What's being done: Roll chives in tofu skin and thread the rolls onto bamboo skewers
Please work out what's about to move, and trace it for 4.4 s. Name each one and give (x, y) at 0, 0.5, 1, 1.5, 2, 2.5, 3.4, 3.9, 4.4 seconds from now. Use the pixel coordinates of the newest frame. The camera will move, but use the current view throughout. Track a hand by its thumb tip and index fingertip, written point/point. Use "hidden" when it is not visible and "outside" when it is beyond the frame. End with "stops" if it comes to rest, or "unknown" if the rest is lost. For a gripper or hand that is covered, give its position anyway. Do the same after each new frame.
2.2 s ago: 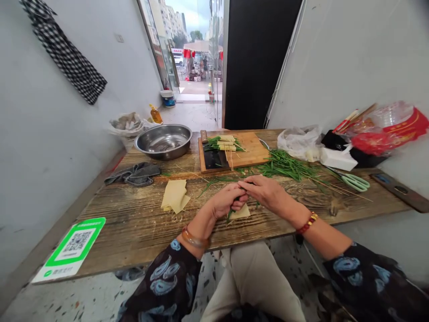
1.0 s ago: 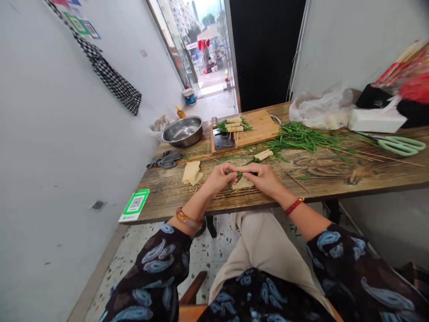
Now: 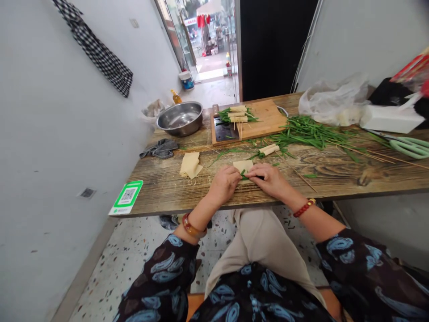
right hand: (250, 177)/(244, 179) (252, 178)/(246, 182) (250, 185)/(246, 182) (249, 179)/(248, 181) (248, 176)/(246, 178) (248, 176)/(240, 173) (247, 178)/(238, 172) (247, 178)/(240, 173) (248, 177)/(247, 180)

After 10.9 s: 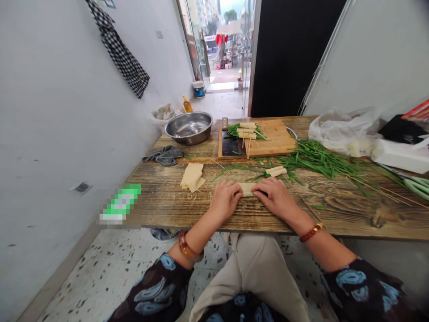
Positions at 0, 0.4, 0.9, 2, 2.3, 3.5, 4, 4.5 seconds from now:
left hand: (242, 194)/(241, 198) (241, 192)/(241, 198) (243, 192)/(242, 196) (242, 188)/(242, 191) (242, 186)/(242, 190) (240, 186)/(243, 186) stops

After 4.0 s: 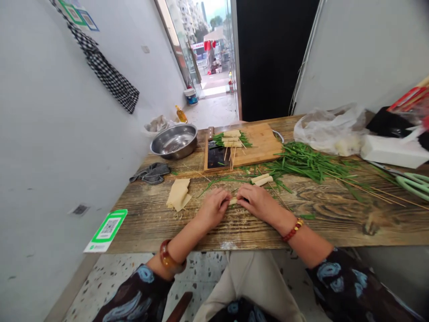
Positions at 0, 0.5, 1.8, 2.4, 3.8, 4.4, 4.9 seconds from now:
tofu skin sheet (roll wrapper): (233, 200) (234, 203) (235, 187) (234, 184) (227, 179) stops
small folded bunch of chives: hidden hidden (244, 184) (246, 179) (237, 171) stops
bamboo skewer with tofu chive rolls: (262, 180) (262, 180) hidden hidden (241, 202) stops
left hand: (228, 201)/(230, 204) (229, 204)/(231, 203) (236, 189)/(239, 191) (236, 187)/(236, 186) (229, 181)/(229, 179) stops
right hand: (238, 201)/(238, 203) (238, 203)/(237, 208) (244, 187)/(239, 177) (252, 177)/(250, 172) (252, 212)/(244, 208) stops

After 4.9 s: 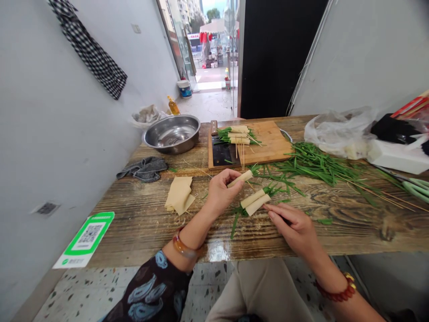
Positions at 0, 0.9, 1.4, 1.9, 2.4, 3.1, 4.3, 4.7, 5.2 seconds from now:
tofu skin sheet (roll wrapper): (241, 179) (241, 179) (242, 179) (242, 180) (245, 182) (254, 192) (254, 193) (268, 187) (282, 180)
small folded bunch of chives: (254, 171) (254, 171) (256, 171) (255, 171) (259, 173) (268, 184) hidden hidden hidden
bamboo skewer with tofu chive rolls: (255, 202) (255, 202) (256, 202) (255, 202) (256, 203) (258, 202) (258, 202) (274, 194) (288, 185)
left hand: (245, 181)/(243, 180) (245, 182)/(243, 180) (246, 184)/(242, 181) (247, 183)/(242, 181) (249, 186)/(246, 185) (256, 194)/(254, 195) (262, 195)/(257, 202) (253, 197)/(257, 195) (233, 180)/(236, 178)
right hand: (272, 213)/(262, 208) (271, 213)/(262, 208) (271, 214)/(262, 209) (271, 214)/(262, 210) (272, 215)/(263, 211) (272, 213)/(264, 209) (268, 208)/(260, 211) (289, 202)/(279, 201) (288, 214)/(281, 208)

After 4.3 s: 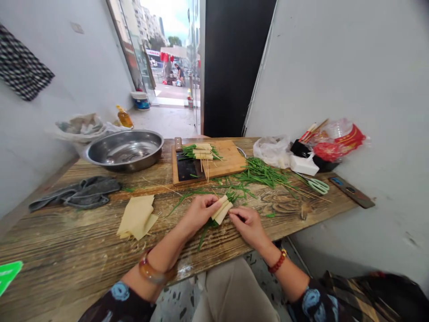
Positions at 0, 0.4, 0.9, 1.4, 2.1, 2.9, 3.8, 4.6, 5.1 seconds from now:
tofu skin sheet (roll wrapper): (219, 203) (230, 198) (241, 191) stops
bamboo skewer with tofu chive rolls: (223, 211) (235, 202) (245, 194) stops
flat square tofu skin sheet: (137, 214) (137, 214) (137, 214) (138, 213) (140, 211) (206, 233) (207, 227) stops
bunch of long chives: hidden hidden hidden hidden hidden hidden (265, 174) (270, 167) (267, 167)
left hand: (225, 203)/(221, 211) (218, 207)/(221, 205) (200, 195)/(202, 193) unknown
right hand: (231, 214)/(225, 218) (246, 206)/(239, 207) (247, 217)/(241, 213) (239, 228)/(234, 225) (209, 248)/(201, 237) (225, 229)/(216, 224) (265, 184)/(263, 180) (276, 173)/(272, 178) (272, 179)/(266, 185)

